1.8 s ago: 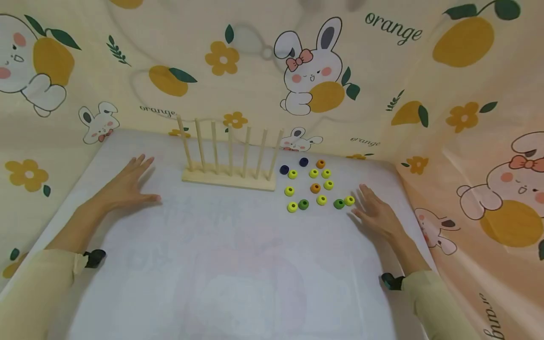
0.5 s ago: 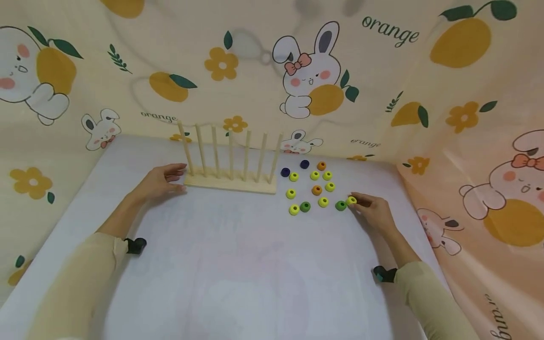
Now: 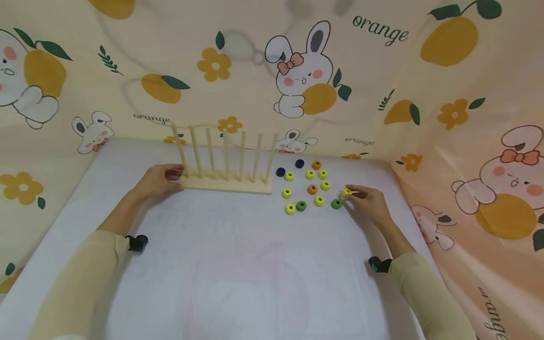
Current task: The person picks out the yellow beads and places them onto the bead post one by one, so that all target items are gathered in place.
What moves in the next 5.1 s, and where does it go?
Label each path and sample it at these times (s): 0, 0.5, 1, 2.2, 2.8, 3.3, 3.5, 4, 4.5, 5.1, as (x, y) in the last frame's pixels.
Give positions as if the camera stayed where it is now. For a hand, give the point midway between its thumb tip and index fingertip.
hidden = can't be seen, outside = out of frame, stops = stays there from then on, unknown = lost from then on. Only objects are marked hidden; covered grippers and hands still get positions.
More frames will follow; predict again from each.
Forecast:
yellow bead: (346, 192) (343, 183) (333, 173) (309, 140) (290, 126) (272, 118) (262, 119) (236, 113) (214, 114) (190, 117)
right hand: (351, 191) (346, 183) (336, 174) (312, 141) (295, 128) (276, 120) (267, 121) (240, 115) (218, 115) (194, 119)

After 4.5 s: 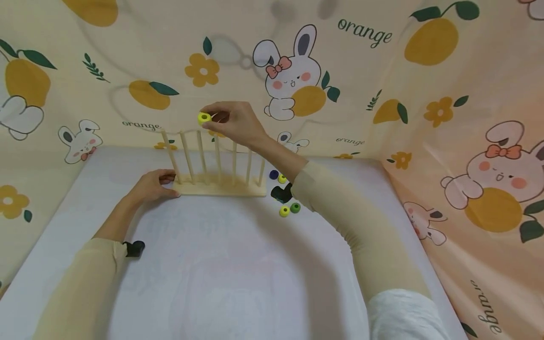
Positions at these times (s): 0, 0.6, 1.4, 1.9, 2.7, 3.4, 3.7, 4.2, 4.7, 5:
yellow bead: (204, 118) (180, 122) (159, 126) (162, 133) (180, 182) stops
right hand: (208, 120) (183, 125) (164, 127) (166, 133) (174, 121) (213, 108) (230, 109) (256, 114) (279, 123) (290, 131)

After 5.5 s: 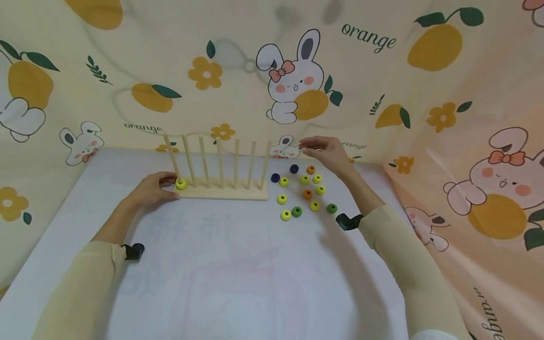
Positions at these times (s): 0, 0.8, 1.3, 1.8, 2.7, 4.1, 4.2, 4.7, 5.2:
yellow bead: (320, 190) (320, 190) (320, 190) (320, 190) (321, 190) (318, 169) (317, 168) (308, 156) (296, 141)
right hand: (307, 147) (325, 168) (326, 183) (328, 187) (326, 188) (321, 170) (319, 167) (312, 156) (301, 141)

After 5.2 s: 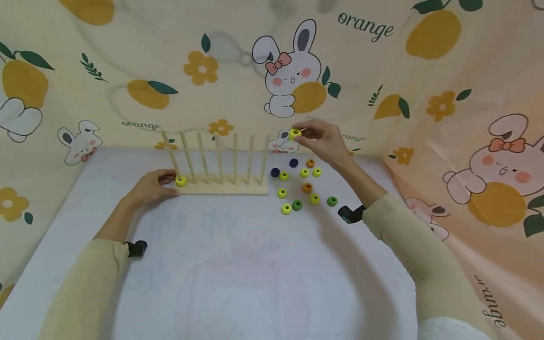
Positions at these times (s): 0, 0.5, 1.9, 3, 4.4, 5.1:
yellow bead: (294, 134) (277, 122) (215, 119) (169, 119) (179, 173) (179, 173)
right hand: (299, 135) (283, 122) (220, 119) (173, 122) (169, 130) (196, 115)

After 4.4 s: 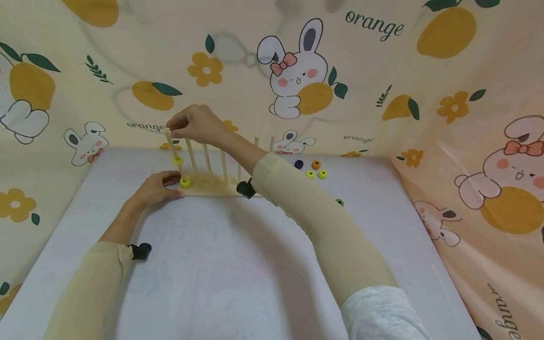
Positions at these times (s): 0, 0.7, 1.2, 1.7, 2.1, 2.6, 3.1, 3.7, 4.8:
right hand: (173, 132) (200, 116) (233, 113) (263, 118) (281, 126) (301, 130) (321, 142) (331, 157) (328, 174)

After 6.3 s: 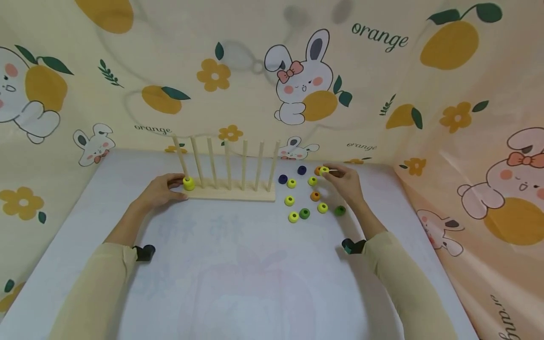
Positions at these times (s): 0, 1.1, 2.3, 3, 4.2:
yellow bead: (324, 170) (306, 146) (268, 130) (243, 127) (201, 124)
right hand: (328, 169) (312, 146) (274, 131) (249, 128) (206, 124)

